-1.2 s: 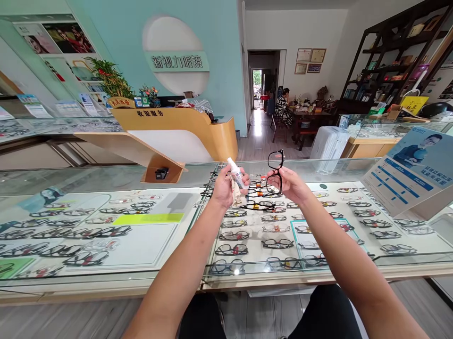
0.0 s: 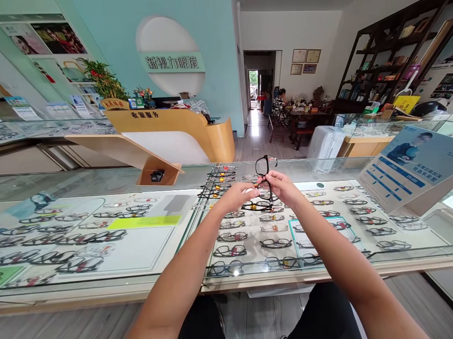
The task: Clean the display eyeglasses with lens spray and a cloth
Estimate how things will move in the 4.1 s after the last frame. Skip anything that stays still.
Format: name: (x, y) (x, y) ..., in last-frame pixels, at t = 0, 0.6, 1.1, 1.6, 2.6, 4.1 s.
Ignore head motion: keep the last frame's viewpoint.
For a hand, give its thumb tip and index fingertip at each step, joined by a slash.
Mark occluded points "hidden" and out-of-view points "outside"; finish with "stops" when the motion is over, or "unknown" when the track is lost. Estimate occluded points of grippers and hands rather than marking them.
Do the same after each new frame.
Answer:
black-framed eyeglasses: (264, 178) (273, 170) (273, 171) (274, 170) (264, 180) (272, 171)
small white spray bottle: (248, 191) (177, 172) (187, 181) (188, 181) stops
beige cleaning cloth: (215, 199) (194, 197) (195, 199) (210, 196) (249, 189) (255, 191)
left hand: (260, 189)/(251, 199) (186, 173)/(181, 173) (196, 183)/(189, 180) unknown
right hand: (266, 175)/(267, 180) (275, 168)/(273, 172) (274, 169)/(275, 173) (276, 168)/(275, 172) (267, 176)/(266, 182) (273, 168)/(275, 174)

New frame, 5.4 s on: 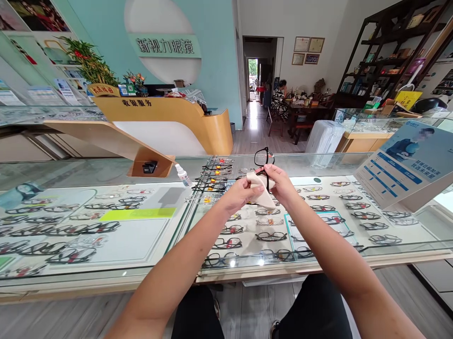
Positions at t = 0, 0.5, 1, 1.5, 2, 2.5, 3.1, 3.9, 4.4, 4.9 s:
black-framed eyeglasses: (263, 169) (262, 168) (259, 169) (261, 170) (262, 168) (259, 170) (261, 170) (258, 170) (253, 174) (255, 181)
beige cleaning cloth: (260, 189) (261, 190) (260, 187) (261, 186) (257, 182) (255, 186) (256, 185) (253, 183) (246, 177) (243, 177)
left hand: (267, 187)/(265, 178) (269, 186)/(266, 174) (263, 179)/(262, 174) (261, 179)/(263, 173) (269, 189)/(266, 176) (265, 181)/(260, 174) (255, 173)/(260, 179) (251, 170)/(257, 174) (240, 165)/(245, 174) (256, 179)/(247, 175)
right hand: (263, 164)/(260, 172) (263, 166)/(257, 172) (261, 169)/(262, 176) (265, 167)/(264, 173) (265, 164)/(263, 171) (260, 168)/(261, 174) (261, 170)/(260, 172) (259, 170)/(261, 174) (255, 176)/(259, 182) (255, 179)/(260, 186)

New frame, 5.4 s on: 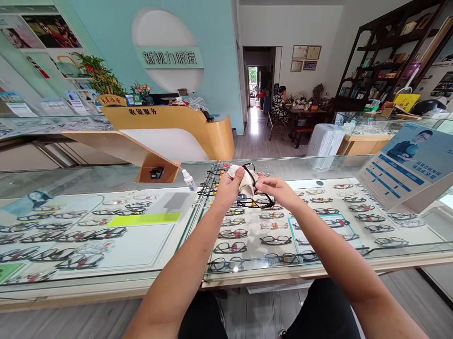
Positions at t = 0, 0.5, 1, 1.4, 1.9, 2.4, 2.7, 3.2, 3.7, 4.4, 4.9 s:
black-framed eyeglasses: (256, 187) (256, 191) (255, 196) (259, 189) (256, 194) (271, 174) (269, 173) (262, 177) (277, 168) (271, 176) (273, 184)
left hand: (246, 167)/(246, 182) (261, 184)/(249, 183) (249, 169)/(245, 186) (251, 176)/(247, 182) (253, 173)/(247, 185) unknown
right hand: (254, 185)/(255, 192) (256, 189)/(253, 195) (253, 192)/(254, 198) (259, 183)/(258, 190) (254, 190)/(254, 197) (274, 170)/(270, 175) (274, 169)/(272, 176) (260, 189)/(255, 189) (269, 171)/(269, 174) (274, 170)/(275, 178) (272, 179)/(277, 189)

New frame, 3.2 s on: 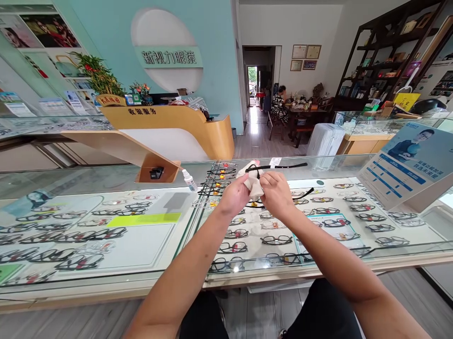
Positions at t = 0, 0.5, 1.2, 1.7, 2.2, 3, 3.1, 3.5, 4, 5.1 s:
black-framed eyeglasses: (263, 176) (278, 168) (273, 175) (275, 184) (267, 91) (268, 104) (266, 104) (264, 107) stops
beige cleaning cloth: (251, 181) (250, 177) (237, 178) (245, 184) (209, 122) stops
left hand: (251, 171)/(263, 168) (250, 171)/(256, 163) (247, 172)/(247, 162) (270, 191)/(260, 162) (261, 118)/(207, 70) (245, 125)/(221, 94) (244, 124)/(221, 95) (245, 122)/(226, 99) (246, 123)/(228, 105) (248, 123)/(226, 102)
right hand: (261, 189)/(256, 188) (270, 171)/(271, 174) (275, 169)/(276, 178) (274, 178)/(279, 189) (302, 124)/(333, 60) (292, 124)/(314, 84) (292, 125)/(312, 85) (290, 127)/(304, 91) (291, 127)/(305, 93) (290, 128)/(298, 100)

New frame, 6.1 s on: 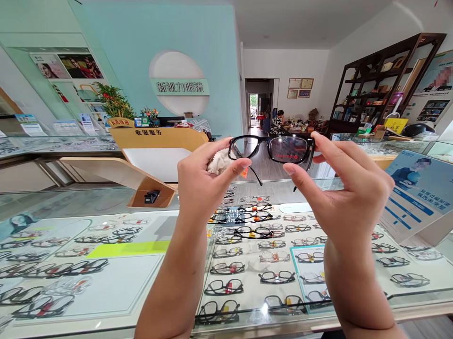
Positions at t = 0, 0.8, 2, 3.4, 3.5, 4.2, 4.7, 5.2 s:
black-framed eyeglasses: (269, 148) (261, 148) (262, 145) (252, 142) (253, 141) (265, 148) stops
beige cleaning cloth: (220, 163) (214, 161) (212, 158) (212, 162) (214, 163) (223, 166) (225, 165) (224, 161)
left hand: (254, 160)/(237, 142) (255, 160)/(225, 144) (246, 155)/(227, 139) (246, 160)/(205, 122) (250, 160)/(207, 124) (261, 168)/(221, 132) (260, 164)/(226, 129) (257, 165)/(222, 131)
right hand: (292, 168)/(304, 133) (288, 163)/(285, 144) (284, 160)/(297, 133) (289, 157)/(294, 124) (297, 153)/(298, 125) (312, 140)/(300, 135) (311, 140)/(297, 136) (309, 141)/(296, 140)

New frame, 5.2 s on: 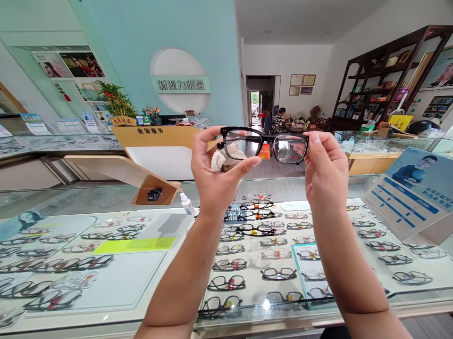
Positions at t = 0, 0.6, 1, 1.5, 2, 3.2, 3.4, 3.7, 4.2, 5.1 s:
black-framed eyeglasses: (267, 145) (267, 146) (266, 144) (268, 140) (258, 151) (251, 169) (251, 180) (257, 187) (255, 191) (253, 194)
beige cleaning cloth: (226, 158) (229, 164) (235, 168) (243, 175) (249, 187) (200, 198) (200, 202) (203, 205) (204, 208) (206, 209)
left hand: (260, 162)/(224, 127) (259, 157)/(230, 137) (253, 145)/(235, 135) (244, 135)/(249, 147) (253, 149)/(262, 164) (209, 203)/(207, 202) (208, 208)/(207, 208) (208, 214)/(208, 212) (208, 216)/(204, 214) (206, 221)/(207, 216)
right hand: (313, 137)/(299, 136) (306, 135)/(299, 149) (313, 136)/(301, 148) (300, 146)/(287, 142) (267, 171)/(261, 163) (251, 175)/(251, 174) (253, 185)/(253, 185) (258, 191)/(257, 190) (253, 192)/(254, 193) (255, 186)/(254, 192)

